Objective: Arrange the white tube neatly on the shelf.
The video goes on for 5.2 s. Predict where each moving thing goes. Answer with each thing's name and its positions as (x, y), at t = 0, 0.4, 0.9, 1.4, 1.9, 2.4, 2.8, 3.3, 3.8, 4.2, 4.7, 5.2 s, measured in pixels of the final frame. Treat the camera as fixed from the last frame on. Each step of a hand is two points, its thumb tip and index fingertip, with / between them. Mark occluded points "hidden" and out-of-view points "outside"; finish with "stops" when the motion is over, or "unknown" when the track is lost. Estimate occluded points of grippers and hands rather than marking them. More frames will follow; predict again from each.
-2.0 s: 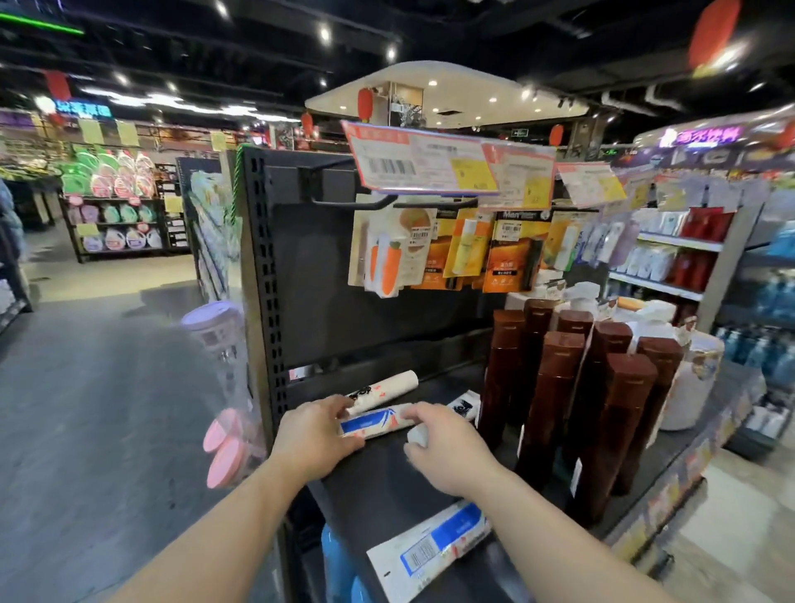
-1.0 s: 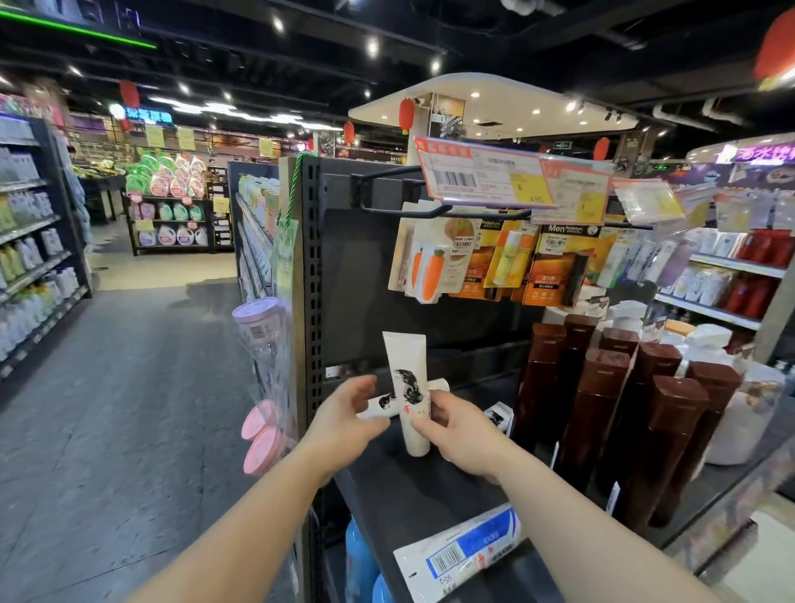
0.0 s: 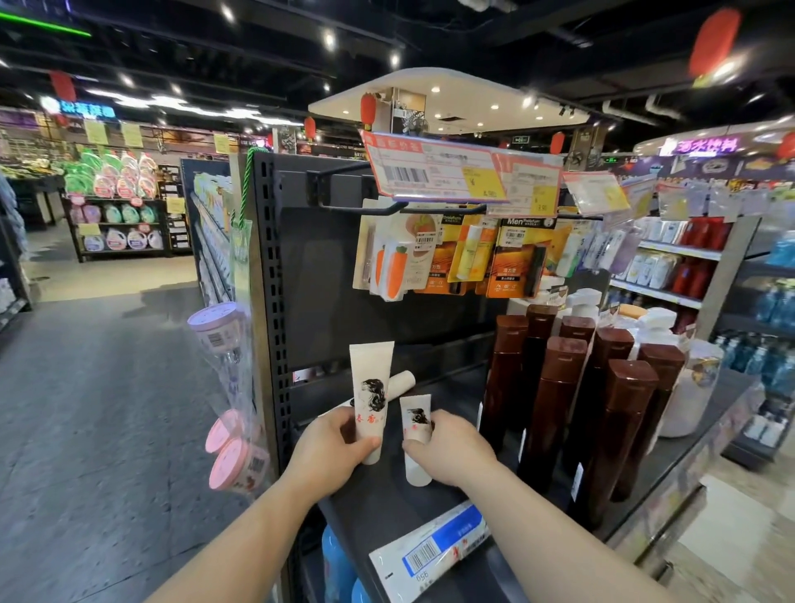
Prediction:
white tube with black print: (371, 399) (374, 401) (375, 402) (380, 406) (395, 417) (403, 403) stops
white tube with black print: (417, 435) (421, 442) (411, 442) (439, 408) (435, 403) (436, 404) (445, 386) stops
white tube with black print: (396, 385) (396, 385) (396, 385) (396, 385) (396, 385) (389, 423) (371, 404) (363, 406) (374, 482) (411, 556) (395, 472) (451, 506)
white tube with black print: (435, 547) (435, 547) (435, 547) (435, 547) (435, 547) (435, 547) (435, 547) (435, 547) (435, 547) (435, 547) (445, 536) (479, 467)
left hand: (375, 437)/(369, 412) (379, 443)/(371, 414) (379, 444)/(372, 419) (382, 446)/(377, 422) (399, 461)/(386, 433) (351, 420)/(353, 404) (363, 413)/(357, 397) (356, 414)/(329, 387) (308, 453)/(296, 429) (322, 479)/(330, 338) (391, 455)/(376, 433) (406, 503)/(388, 474)
right hand: (409, 438)/(427, 425) (415, 448)/(429, 444) (394, 453)/(414, 447) (423, 452)/(426, 428) (422, 450)/(428, 414) (426, 451)/(444, 406) (437, 461)/(448, 422) (420, 463)/(422, 437) (361, 485)/(350, 457) (323, 525)/(321, 475) (493, 529)/(455, 474) (469, 508)/(459, 480)

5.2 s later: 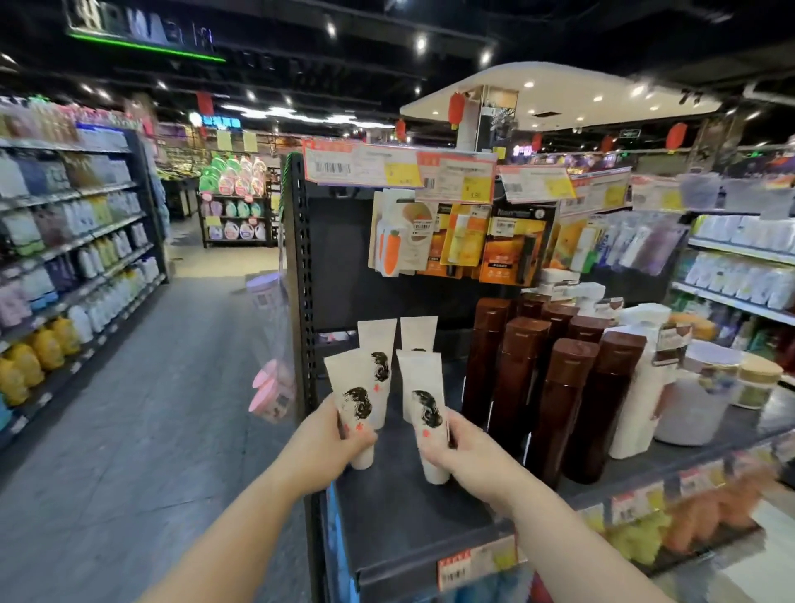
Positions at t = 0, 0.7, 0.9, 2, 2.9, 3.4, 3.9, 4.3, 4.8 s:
white tube with black print: (355, 405) (382, 398) (381, 399) (383, 394) (341, 388) stops
white tube with black print: (427, 413) (432, 391) (426, 393) (433, 390) (415, 388) stops
left hand: (371, 435)/(362, 412) (407, 443)/(389, 424) (408, 440)/(392, 423) (414, 443)/(352, 395) outside/(773, 468) outside (742, 345)/(716, 332) (768, 363)/(746, 358) (674, 347)/(658, 344)
right hand: (417, 445)/(413, 423) (425, 442)/(428, 406) (418, 443)/(426, 411) (414, 447)/(430, 413) outside outside (748, 336)/(738, 325) (721, 329)/(705, 328) (696, 327)/(689, 323)

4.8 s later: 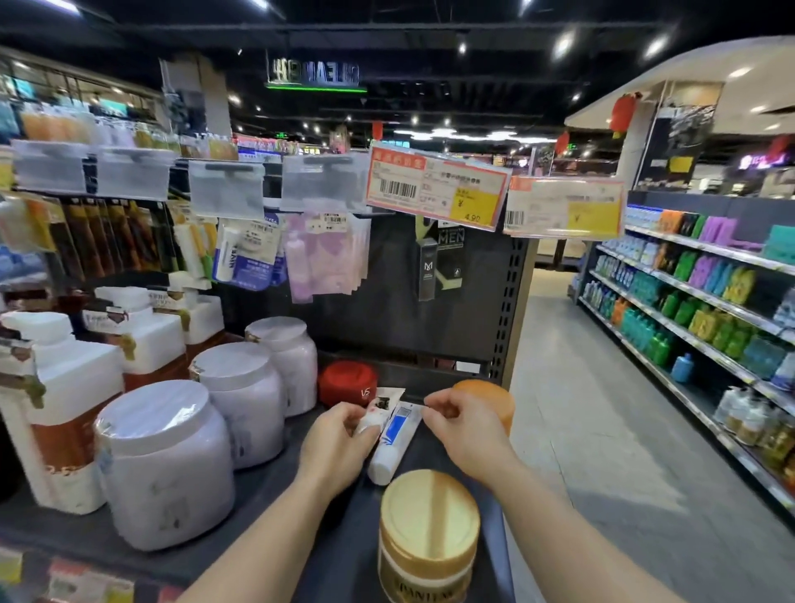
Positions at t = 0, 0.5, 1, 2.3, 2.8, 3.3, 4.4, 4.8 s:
white tube with black print: (376, 412) (376, 404) (419, 354) (319, 424) outside outside outside outside
white tube with black print: (394, 440) (394, 440) (396, 446) (205, 448) outside outside outside outside
left hand: (377, 426)/(366, 414) (365, 420)/(343, 399) (392, 435)/(364, 409) (175, 549)/(190, 532) outside outside outside outside
right hand: (422, 406)/(423, 398) (400, 396)/(400, 394) (405, 366)/(403, 361) (295, 452)/(288, 441) outside outside outside outside

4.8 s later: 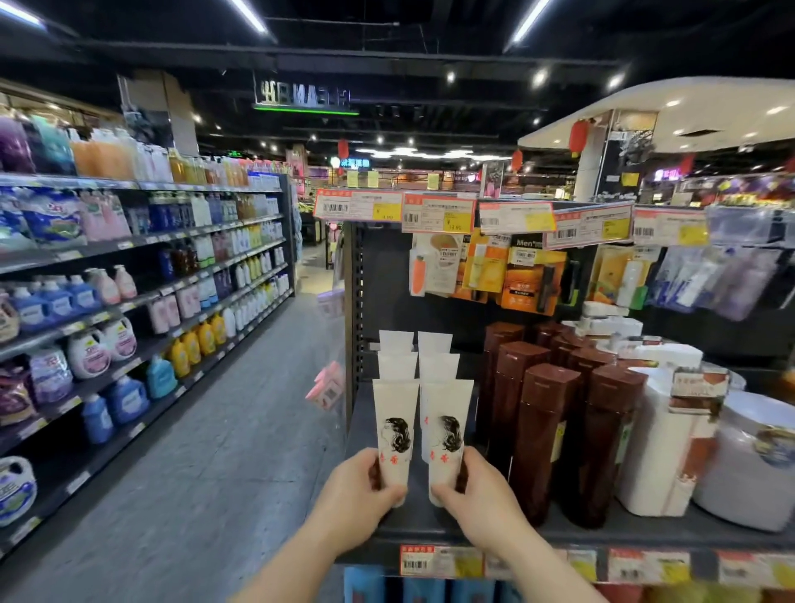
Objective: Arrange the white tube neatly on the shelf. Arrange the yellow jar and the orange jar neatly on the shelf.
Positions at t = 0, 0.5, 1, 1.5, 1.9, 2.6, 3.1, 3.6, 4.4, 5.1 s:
yellow jar with gold lid: outside outside outside outside outside outside outside outside (782, 473) (782, 473)
orange jar: outside outside outside outside outside outside outside outside outside (768, 418)
left hand: (407, 488)/(402, 466) (405, 486)/(401, 463) (411, 489)/(386, 443) (430, 498)/(383, 454) outside/(697, 547) outside outside outside outside outside
right hand: (433, 484)/(435, 455) (437, 483)/(438, 452) (432, 487)/(446, 444) (470, 532)/(492, 479) outside outside outside outside outside outside

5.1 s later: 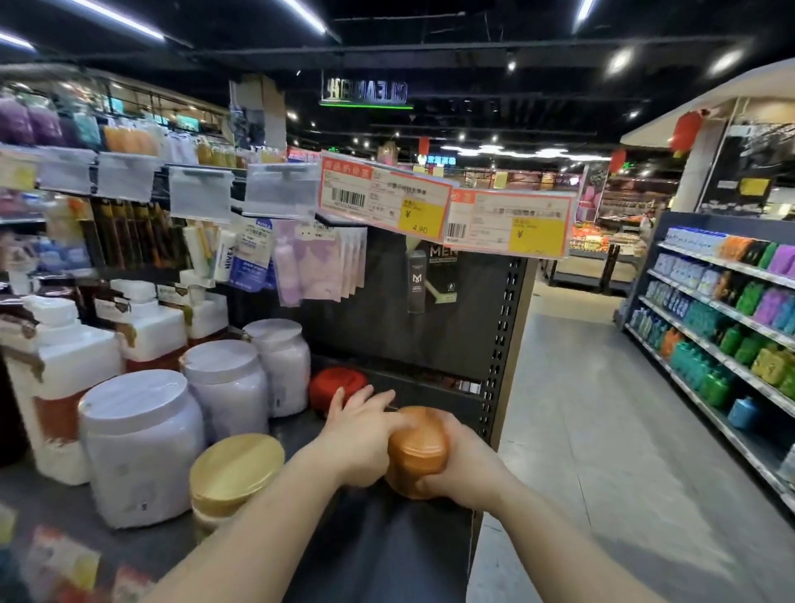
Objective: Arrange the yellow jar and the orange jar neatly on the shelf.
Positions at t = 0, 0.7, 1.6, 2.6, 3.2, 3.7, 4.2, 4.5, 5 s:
yellow jar with gold lid: (236, 485) (239, 502) (207, 534) (187, 494) stops
orange jar: (417, 451) (337, 507) (329, 526) (317, 523) (317, 523) (311, 535) (315, 527) (314, 528) (312, 533)
red jar: (337, 389) (337, 389) (337, 389) (325, 389) (378, 451) (395, 570) (392, 588) (394, 588) (389, 593)
left hand: (374, 444)/(419, 415) (239, 501)/(242, 488) (261, 494)/(284, 448) (337, 470)/(322, 397) (336, 466)/(320, 407) (301, 504)/(310, 457) (286, 546)/(309, 464) (288, 549)/(307, 464) (282, 554)/(305, 467)
right hand: (410, 484)/(426, 404) (289, 526)/(341, 470) (274, 543)/(333, 485) (313, 406)/(325, 361) (360, 485)/(369, 424) outside/(381, 532) (368, 587)/(412, 525) (375, 575)/(420, 540) outside/(394, 516)

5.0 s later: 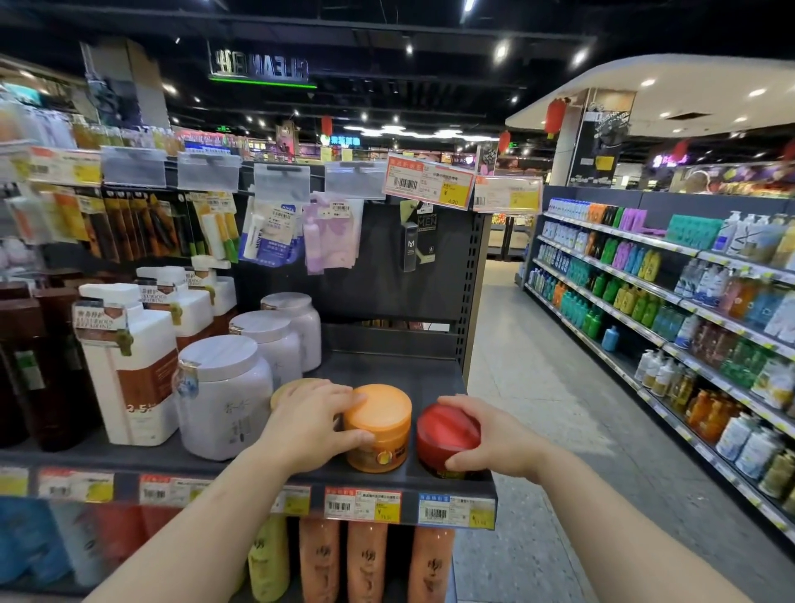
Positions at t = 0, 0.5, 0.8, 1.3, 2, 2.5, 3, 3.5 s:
yellow jar with gold lid: (292, 398) (292, 398) (292, 398) (308, 421) (302, 426) (315, 423) (292, 420) (292, 420)
red jar: (447, 438) (443, 434) (446, 438) (441, 438) (472, 425) (427, 432) (442, 436) (444, 435)
left hand: (375, 432)/(364, 385) (375, 432)/(364, 386) (372, 430)/(357, 374) (320, 453)/(303, 381) (301, 459)/(298, 391) (347, 453)/(336, 382) (389, 446)/(389, 395) (382, 453)/(387, 394)
right hand: (440, 465)/(436, 399) (431, 445)/(444, 393) (444, 398)/(448, 383) (430, 448)/(437, 394) (370, 426)/(383, 380) (407, 463)/(415, 388) (436, 464)/(445, 399) (436, 458)/(452, 401)

